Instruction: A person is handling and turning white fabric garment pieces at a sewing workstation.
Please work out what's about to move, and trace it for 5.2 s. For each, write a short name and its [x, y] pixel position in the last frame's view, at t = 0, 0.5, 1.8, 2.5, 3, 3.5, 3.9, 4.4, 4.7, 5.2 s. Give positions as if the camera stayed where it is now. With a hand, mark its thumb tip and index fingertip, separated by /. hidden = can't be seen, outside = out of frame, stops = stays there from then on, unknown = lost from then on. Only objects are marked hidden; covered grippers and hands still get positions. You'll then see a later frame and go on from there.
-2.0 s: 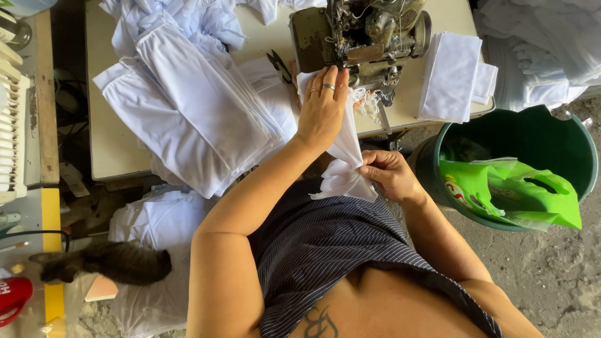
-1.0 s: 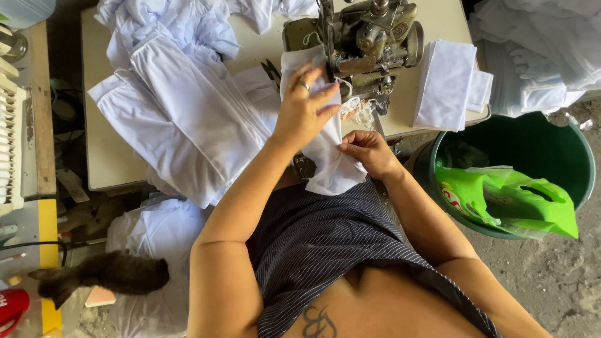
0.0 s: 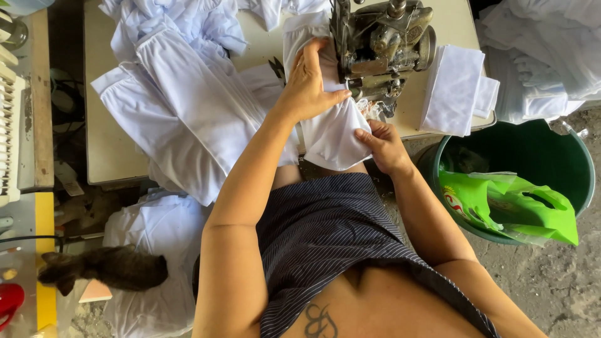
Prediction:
small white cuffed pants: [329, 101] [325, 100] [339, 121] [336, 101] [329, 103] [336, 105] [331, 102] [321, 105] [336, 104] [322, 93]
left hand: [349, 93]/[325, 46] [344, 152]/[331, 143] [377, 192]/[382, 192] [330, 15]/[327, 25] [288, 62]/[282, 63] [319, 124]/[301, 111] [284, 80]/[252, 85] [308, 109]/[283, 99] [349, 103]/[350, 88] [346, 102]/[343, 89]
right hand: [356, 132]/[353, 134] [355, 145]/[356, 152] [387, 187]/[383, 194] [389, 186]/[395, 166] [380, 186]/[384, 180] [415, 162]/[416, 155] [370, 176]/[371, 174] [360, 178]/[364, 176] [378, 182]/[381, 177] [346, 161]/[350, 161]

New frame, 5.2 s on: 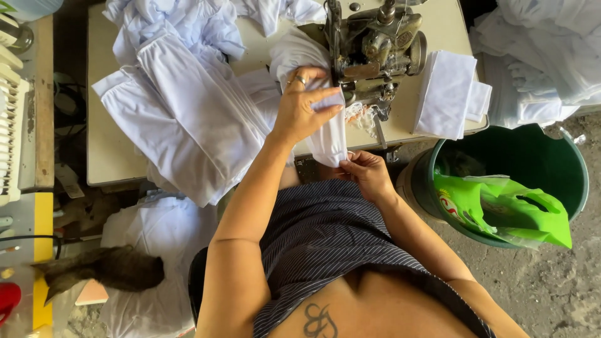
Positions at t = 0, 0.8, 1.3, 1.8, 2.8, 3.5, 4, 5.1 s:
small white cuffed pants: [317, 94] [315, 75] [310, 47] [299, 34] [348, 154] [306, 224] [236, 185] [202, 105]
left hand: [340, 103]/[337, 90] [299, 21]/[301, 12] [285, 1]/outside unknown
right hand: [342, 161]/[345, 161] [344, 127]/[354, 129] [351, 104]/[340, 96] [352, 104]/[345, 89] [385, 90]/[389, 93] [392, 211]/[346, 203] [271, 130]/[265, 129] [269, 141]/[272, 124]

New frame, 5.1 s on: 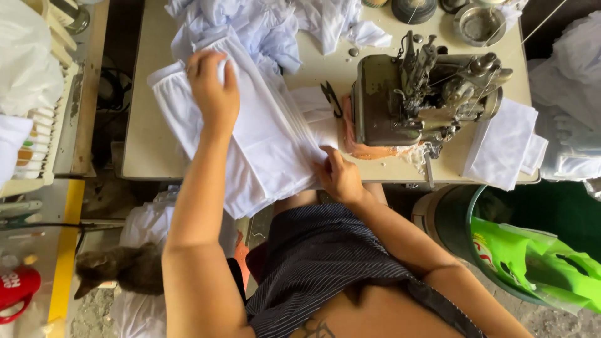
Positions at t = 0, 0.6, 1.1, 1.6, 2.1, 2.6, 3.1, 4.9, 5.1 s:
white unfinished garment piece: hidden outside outside [313, 162] [367, 261] [387, 275] [349, 222] [356, 207] [355, 206]
left hand: [228, 62]/[224, 58] outside outside [252, 157]/[260, 155] [275, 216]/[281, 222] [381, 261]/[366, 263] [332, 94]/[332, 76] outside outside
right hand: [316, 164]/[321, 148] [325, 175]/[329, 153] [333, 185]/[330, 159] [335, 208]/[359, 168] [410, 282]/[424, 273] [386, 266]/[381, 230] [363, 219]/[359, 212] [368, 197]/[365, 195] [368, 196]/[362, 193]

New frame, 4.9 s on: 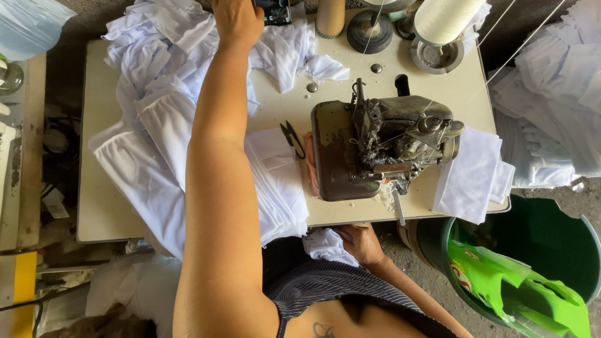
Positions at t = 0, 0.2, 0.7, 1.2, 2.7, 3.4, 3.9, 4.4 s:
white unfinished garment piece: [327, 246] [325, 246] [320, 255] [340, 329] [335, 278] [322, 271] [343, 279] [331, 285]
left hand: [256, 9]/outside [265, 30]/outside [335, 196]/[339, 178] outside [331, 291]/[322, 286] [312, 278]/[299, 277] [326, 313]/[326, 313] [327, 300]/[318, 244]
right hand: [338, 234]/[335, 233] [337, 234]/[331, 231] [326, 256]/[325, 246] [337, 317]/[329, 305] [350, 285]/[344, 284] [359, 267]/[357, 264] [368, 248]/[355, 254] [359, 285]/[350, 300]

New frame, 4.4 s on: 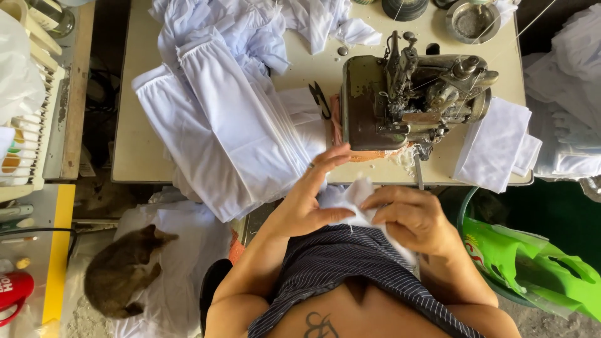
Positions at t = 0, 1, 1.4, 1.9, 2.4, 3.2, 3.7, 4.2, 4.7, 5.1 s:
white unfinished garment piece: [357, 207] [347, 208] [366, 217] [403, 218] [425, 237] [343, 242] [325, 248] [301, 226] [309, 219] [320, 219]
left hand: [352, 220]/[349, 164] [317, 193]/[311, 196] [302, 202]/[305, 204] [410, 322]/[389, 308] [408, 236]/[403, 242] [352, 243]/[356, 229] [337, 247]/[347, 238] [281, 211]/[274, 211] [264, 208]/[263, 210] [272, 219]/[268, 220]
right hand: [383, 212]/[374, 221] [392, 214]/[400, 203] [439, 199]/[444, 198] [452, 178]/[441, 172] [429, 238]/[421, 221] [353, 225]/[359, 220] [322, 224]/[327, 213] [343, 234]/[340, 225] [346, 220]/[345, 219] [355, 216]/[353, 214]

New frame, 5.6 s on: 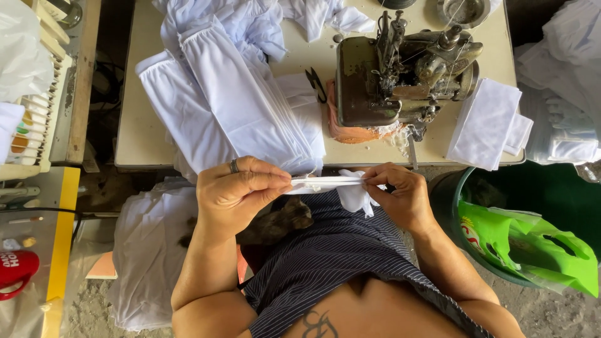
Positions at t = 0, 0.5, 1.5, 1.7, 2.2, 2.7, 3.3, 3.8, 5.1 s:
white unfinished garment piece: [333, 186] [334, 183] [344, 173] [342, 173] [335, 168] [335, 163] [333, 165] [314, 156] [321, 148]
left hand: [289, 181]/[285, 183] [287, 176]/[285, 175] [280, 154]/[286, 152] [283, 151]/[288, 151] [272, 136]/[282, 136] [274, 138]/[284, 137] [266, 139]/[277, 138] [249, 130]/[260, 128] [286, 144]/[280, 142]
right hand: [365, 185]/[366, 185] [377, 178]/[378, 181] [388, 167]/[384, 168] [389, 167]/[385, 171] [382, 169]/[381, 168] [386, 169]/[386, 165] [378, 168]/[379, 167] [364, 169]/[363, 167] [360, 151]/[364, 152]

